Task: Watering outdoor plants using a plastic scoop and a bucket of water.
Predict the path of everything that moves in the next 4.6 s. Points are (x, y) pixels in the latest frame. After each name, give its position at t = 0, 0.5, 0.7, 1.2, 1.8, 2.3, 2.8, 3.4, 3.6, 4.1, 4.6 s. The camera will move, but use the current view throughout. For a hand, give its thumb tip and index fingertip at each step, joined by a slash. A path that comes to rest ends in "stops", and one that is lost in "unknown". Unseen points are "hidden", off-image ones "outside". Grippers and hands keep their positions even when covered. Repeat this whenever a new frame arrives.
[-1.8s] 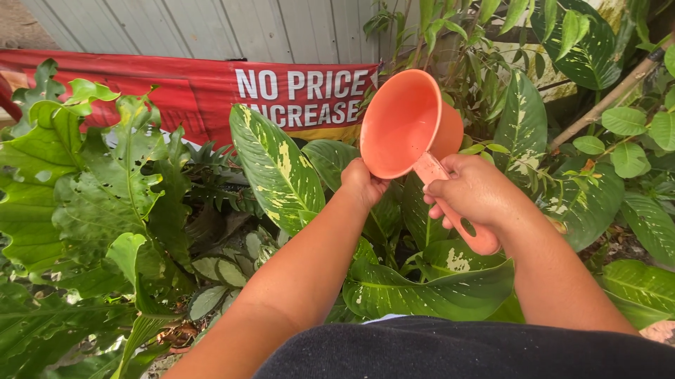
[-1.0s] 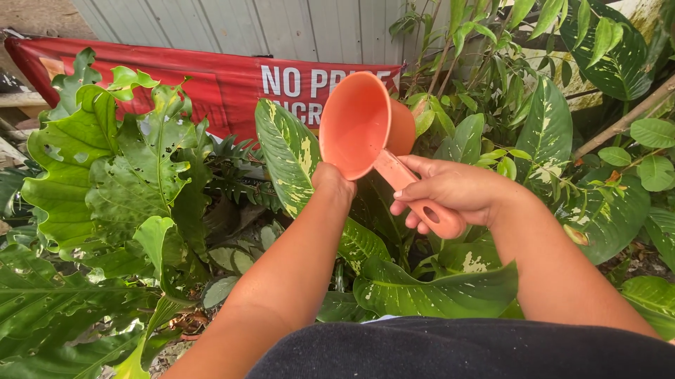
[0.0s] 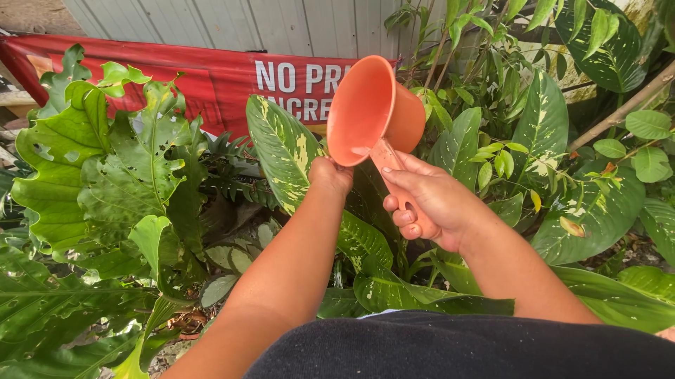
orange plastic scoop: (376, 120) (404, 120) (424, 118) (479, 113) (477, 113) (372, 120) (247, 134) (163, 143) (163, 145) (220, 140) (327, 129)
left hand: (328, 158)/(332, 152) (348, 158)/(349, 155) (361, 156)/(365, 152) (405, 153)/(412, 146) (407, 149)/(416, 140) (331, 152)/(343, 141) (242, 166)/(249, 153) (194, 176)/(196, 169) (190, 177)/(193, 169) (227, 171)/(227, 167) (309, 162)/(307, 159)
right hand: (387, 170)/(376, 150) (414, 179)/(403, 151) (430, 184)/(420, 151) (478, 183)/(475, 148) (476, 183)/(469, 148) (383, 182)/(380, 153) (272, 189)/(263, 163) (191, 199)/(184, 175) (189, 198)/(185, 175) (242, 190)/(235, 174) (334, 190)/(331, 160)

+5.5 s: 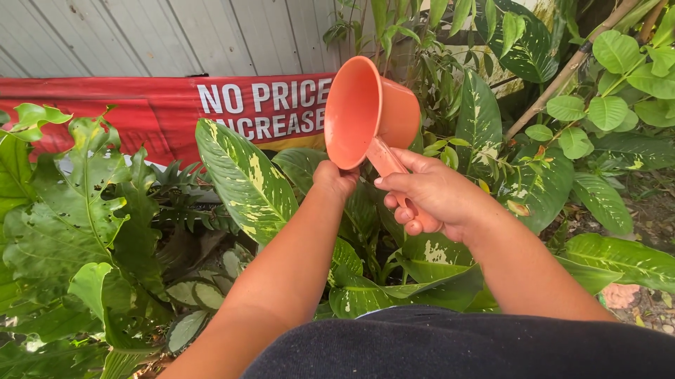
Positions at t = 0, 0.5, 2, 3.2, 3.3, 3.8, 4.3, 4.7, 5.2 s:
orange plastic scoop: (371, 120) (367, 121) (404, 112) (308, 132) (290, 137) (137, 177) (11, 203) (6, 186) outside
left hand: (336, 159)/(342, 149) (324, 160)/(329, 154) (362, 141)/(370, 135) (278, 170)/(283, 163) (268, 169)/(275, 161) (155, 196)/(164, 187) (74, 223)/(81, 217) (76, 214)/(84, 208) (75, 203)/(78, 196)
right hand: (379, 183)/(370, 156) (378, 187)/(370, 156) (414, 178)/(408, 147) (329, 196)/(320, 164) (313, 200)/(304, 170) (176, 220)/(163, 206) (54, 247)/(47, 229) (40, 233)/(35, 219) (39, 220)/(28, 204)

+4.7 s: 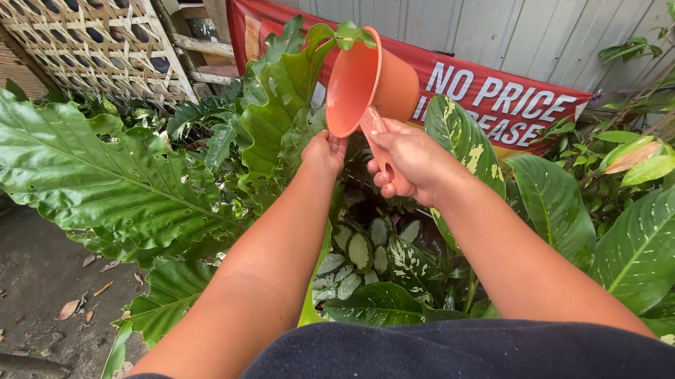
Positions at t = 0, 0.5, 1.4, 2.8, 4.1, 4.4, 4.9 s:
orange plastic scoop: (371, 89) (370, 74) (390, 19) (30, 60) (18, 68) (24, 64) outside
left hand: (324, 131)/(330, 129) (327, 122)/(331, 117) (325, 85)/(329, 84) (61, 94)/(87, 88) (29, 86)/(43, 89) (39, 78)/(52, 83) outside/(8, 64)
right hand: (376, 135)/(363, 122) (380, 124)/(365, 109) (389, 58)/(370, 55) (36, 88)/(30, 90) (17, 90)/(14, 89) (21, 84)/(19, 81) outside

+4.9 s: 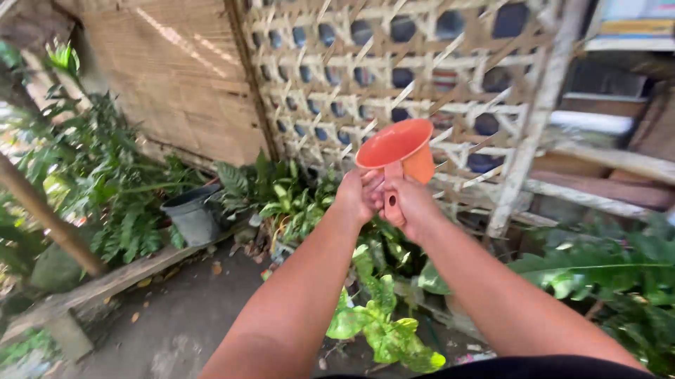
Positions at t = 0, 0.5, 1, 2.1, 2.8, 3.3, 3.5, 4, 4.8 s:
orange plastic scoop: (398, 156) (323, 132) (264, 104) (183, 147) (187, 175) (198, 188) (207, 197) (202, 195) (207, 206)
left hand: (368, 167)/(377, 171) (308, 155)/(315, 157) (255, 128)/(261, 129) (182, 146)/(184, 147) (185, 177)/(187, 178) (190, 189)/(192, 190) (190, 194)/(192, 195) (191, 204)/(195, 206) (194, 212)/(197, 212)
right hand: (387, 184)/(382, 182) (314, 155)/(312, 157) (263, 122)/(261, 123) (191, 150)/(190, 145) (195, 173)/(198, 175) (212, 180)/(214, 181) (216, 192)/(220, 193) (200, 193)/(211, 195) (209, 203)/(215, 206)

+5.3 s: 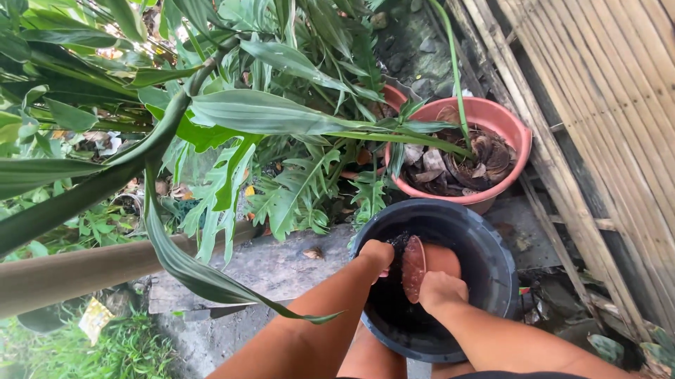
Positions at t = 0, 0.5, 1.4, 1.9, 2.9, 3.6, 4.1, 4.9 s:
orange plastic scoop: (428, 270) (405, 275) (414, 234) (459, 202) hidden hidden hidden hidden
left hand: (388, 251)/(392, 260) (379, 243)/(371, 245) (385, 234)/(358, 225) (407, 201)/(388, 186) (475, 12)/(488, 17) outside outside outside
right hand: (429, 290)/(429, 290) (433, 315)/(447, 308) (472, 305)/(486, 306) (502, 301)/(512, 307) outside unknown

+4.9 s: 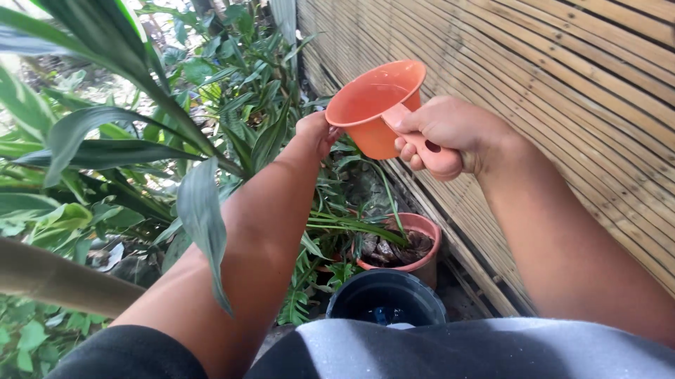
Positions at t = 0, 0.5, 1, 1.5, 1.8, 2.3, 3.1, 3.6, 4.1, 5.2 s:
orange plastic scoop: (378, 108) (280, 115) (218, 141) (232, 140) (247, 108) (285, 84) (357, 136) (334, 123) (329, 134) (331, 124)
left hand: (336, 109)/(337, 110) (257, 116)/(262, 116) (209, 144)/(216, 142) (222, 152)/(229, 151) (240, 118)/(244, 118) (271, 111)/(277, 101) (326, 145)/(330, 144) (311, 140)/(316, 139) (300, 140)/(307, 139) (309, 132)/(313, 134)
right hand: (399, 125)/(397, 137) (297, 122)/(302, 133) (239, 148)/(246, 157) (252, 139)/(256, 147) (256, 103)/(261, 112) (291, 85)/(294, 91) (371, 162)/(371, 169) (351, 154)/(353, 163) (351, 153)/(351, 165) (349, 146)/(350, 155)

